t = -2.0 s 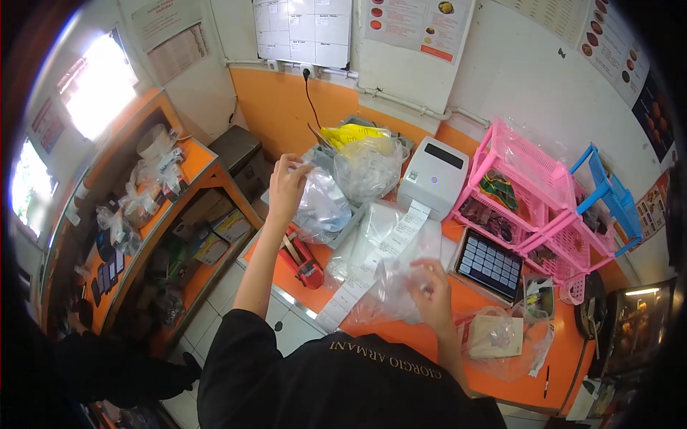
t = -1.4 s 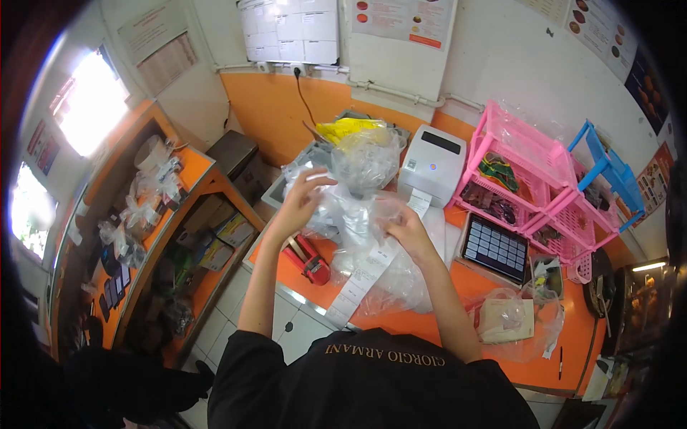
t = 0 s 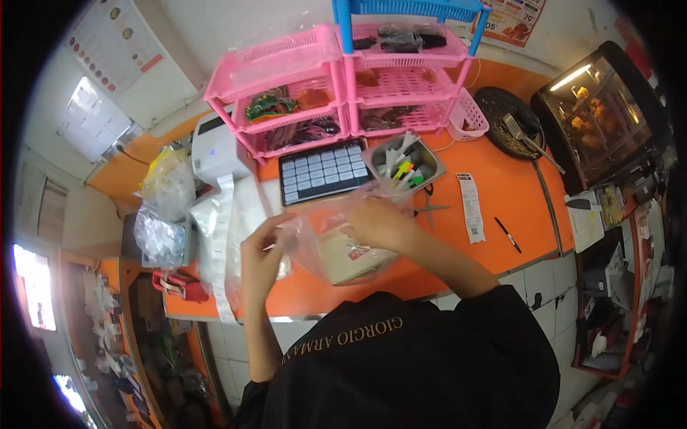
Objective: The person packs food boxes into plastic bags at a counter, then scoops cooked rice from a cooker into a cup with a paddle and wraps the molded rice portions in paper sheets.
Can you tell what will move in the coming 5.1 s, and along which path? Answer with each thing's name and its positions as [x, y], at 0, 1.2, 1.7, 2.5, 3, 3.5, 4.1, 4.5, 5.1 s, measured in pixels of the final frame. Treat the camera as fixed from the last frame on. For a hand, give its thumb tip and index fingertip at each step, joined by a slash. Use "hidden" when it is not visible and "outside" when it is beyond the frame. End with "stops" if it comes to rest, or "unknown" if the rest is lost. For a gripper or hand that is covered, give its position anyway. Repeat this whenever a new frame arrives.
red and cream food box: [354, 254] [354, 254] [354, 254] [354, 254] [354, 254] [354, 254] [354, 254] [354, 254] [388, 247]
clear plastic bag: [343, 236] [349, 240] [356, 237] [363, 241] [359, 250] [372, 255] [339, 250] [363, 253] [352, 247]
short printed receipt: [470, 208] [356, 266] [366, 305] [366, 305] [366, 305] [366, 305] [366, 305] [366, 305] [381, 269]
left hand: [288, 231]/[292, 220] [244, 308]/[247, 292] [329, 258]/[328, 250] [398, 233]/[397, 220] [362, 241]/[359, 221] [364, 298]/[374, 271] [368, 247]/[342, 223] [370, 247]/[359, 231] [351, 241]/[355, 228]
right hand: [343, 231]/[349, 220] [362, 242]/[356, 230] [370, 231]/[363, 225] [395, 225]/[375, 220] [380, 247]/[366, 200] [350, 241]/[338, 233] [341, 250]/[331, 230] [395, 291]/[386, 269] [406, 235]/[429, 214]

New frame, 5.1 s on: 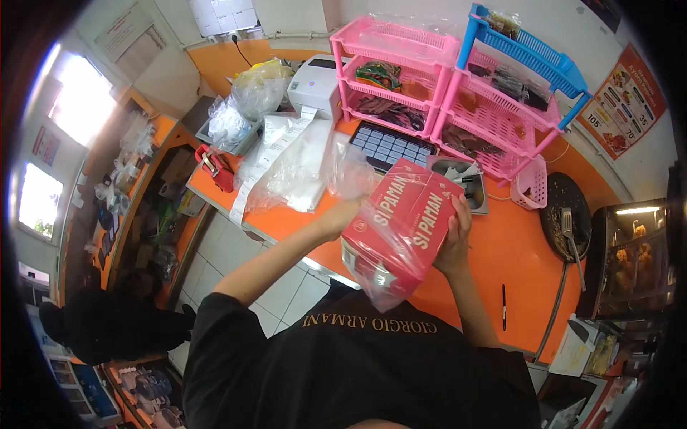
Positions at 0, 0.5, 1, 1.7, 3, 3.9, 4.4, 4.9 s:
red and cream food box: [401, 228] [381, 234] [378, 220] [381, 217] [370, 225] [371, 224] stops
clear plastic bag: [374, 209] [374, 228] [365, 224] [365, 246] [349, 225] stops
short printed receipt: [384, 218] [396, 226] [396, 210] hidden hidden [384, 212] [388, 212] [391, 211]
left hand: [376, 201]/[386, 197] [361, 228]/[362, 208] [367, 229]/[371, 216] [364, 242]/[370, 231] [358, 229]/[351, 223] stops
right hand: [421, 228]/[448, 214] [408, 259]/[400, 265] [457, 172]/[460, 172] [383, 222]/[381, 222] [377, 220]/[381, 218] [375, 236]/[374, 232] stops

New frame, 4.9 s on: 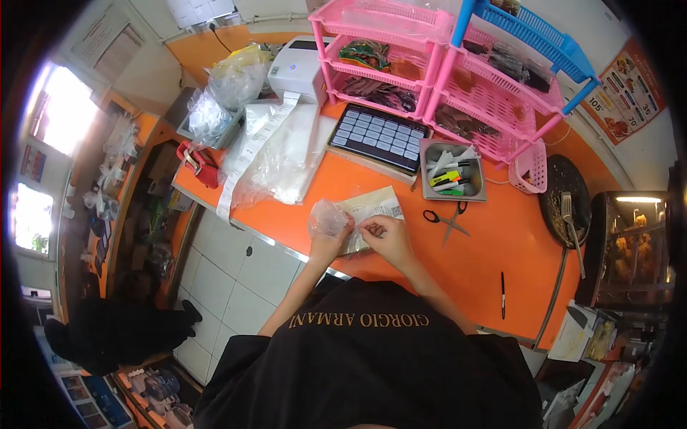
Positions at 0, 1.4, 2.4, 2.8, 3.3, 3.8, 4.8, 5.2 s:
red and cream food box: [365, 220] [361, 220] [348, 225] [247, 262] [130, 306] [114, 280] [109, 143] [122, 136]
clear plastic bag: [336, 220] [348, 227] [346, 224] [244, 251] [129, 302] [112, 282] [106, 137] [117, 131]
short printed receipt: [381, 210] [380, 216] [369, 221] [224, 277] [122, 312] hidden hidden hidden
left hand: [351, 223]/[345, 218] [357, 236]/[348, 222] [348, 237]/[344, 212] [243, 251]/[240, 237] [127, 296]/[126, 294] [112, 279]/[110, 279] [109, 243]/[111, 247] [59, 218]/[62, 209]
right hand: [363, 230]/[363, 225] [462, 67]/[467, 62] [458, 112]/[461, 92] [260, 269]/[243, 245] [130, 293]/[130, 290] [113, 276]/[114, 274] [110, 184]/[111, 179] [119, 137]/[123, 130]

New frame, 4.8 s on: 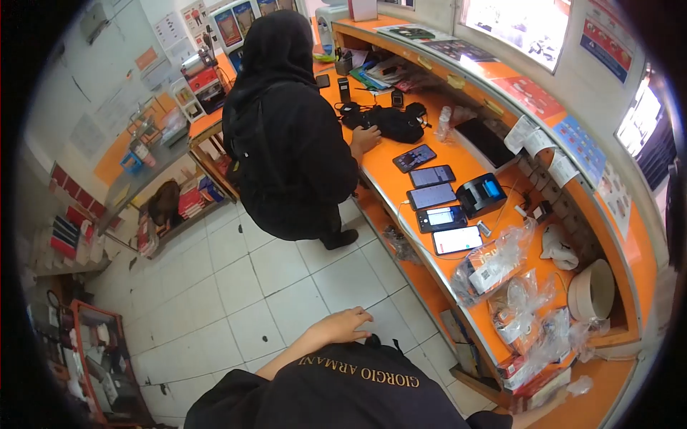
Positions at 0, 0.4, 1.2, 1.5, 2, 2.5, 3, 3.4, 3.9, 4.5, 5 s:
clear plastic bag: [558, 390] [563, 374] hidden hidden hidden hidden hidden hidden hidden hidden hidden
left hand: [367, 333]/[368, 319] outside [169, 395]/[173, 379] [116, 355]/[121, 352] [85, 293]/[90, 293] [71, 291]/[74, 291] [63, 294]/[66, 295] [58, 299]/[60, 300] [55, 309]/[57, 310] [63, 334]/[63, 333] [75, 344]/[73, 345]
right hand: [494, 339]/[504, 337] [547, 383]/[551, 387] [228, 314]/[217, 300] [299, 315]/[307, 307] [212, 266]/[216, 259] [129, 295]/[131, 295] [130, 281]/[132, 279] [100, 296]/[100, 296] [106, 304]/[108, 302] [61, 307]/[63, 307] [61, 308]/[61, 307]

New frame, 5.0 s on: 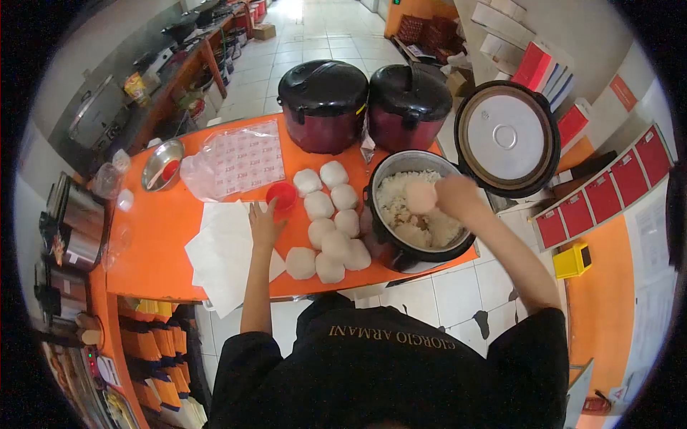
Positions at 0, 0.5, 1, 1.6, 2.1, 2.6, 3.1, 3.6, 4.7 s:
red plastic cup: [281, 197] [357, 155] [387, 167] [395, 171] [431, 189] [425, 184] [422, 180] [388, 165] [418, 178]
pale pink rice paddle: [423, 196] [422, 196] [421, 197] [428, 213] [437, 207] [448, 200] [434, 200] [404, 222] [428, 197]
molded rice portion: hidden hidden hidden [411, 214] [426, 202] [444, 187] [429, 178] [392, 161] [423, 176]
left hand: [283, 220]/[273, 198] [356, 181]/[349, 177] [399, 187]/[371, 166] [408, 195]/[373, 154] [430, 214]/[436, 173] [427, 209]/[424, 161] [425, 207]/[420, 156] [405, 183]/[370, 147] [423, 207]/[412, 155]
right hand: [442, 198]/[445, 195] [421, 183]/[424, 184] [436, 201]/[437, 190] [429, 222]/[432, 216] [454, 199]/[463, 201] [466, 219]/[474, 215] [462, 217]/[456, 225] [427, 222]/[432, 218] [458, 227]/[454, 202]

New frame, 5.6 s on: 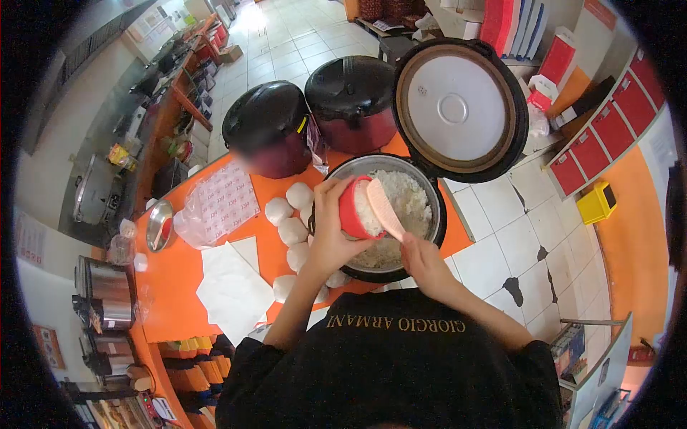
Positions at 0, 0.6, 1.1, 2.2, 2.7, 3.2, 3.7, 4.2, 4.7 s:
red plastic cup: [363, 208] [354, 223] [269, 286] [204, 291] [248, 253] stops
pale pink rice paddle: [385, 211] [378, 229] [394, 222] stops
molded rice portion: [368, 207] [365, 221] [211, 307] hidden [175, 316] [175, 316] hidden hidden hidden
left hand: [378, 237]/[352, 177] [374, 248]/[335, 202] [287, 324]/[236, 262] [238, 331]/[231, 325] [232, 323]/[228, 320] [223, 338]/[217, 326] [214, 313]/[206, 305] [228, 306]/[221, 293] [214, 306]/[209, 296]
right hand: [404, 235]/[401, 256] [407, 251]/[405, 274] [294, 270]/[277, 268] [208, 301]/[195, 275] [231, 294]/[226, 276] [254, 317]/[251, 314] [250, 300]/[262, 300] [242, 278]/[246, 265] [242, 307]/[236, 306]

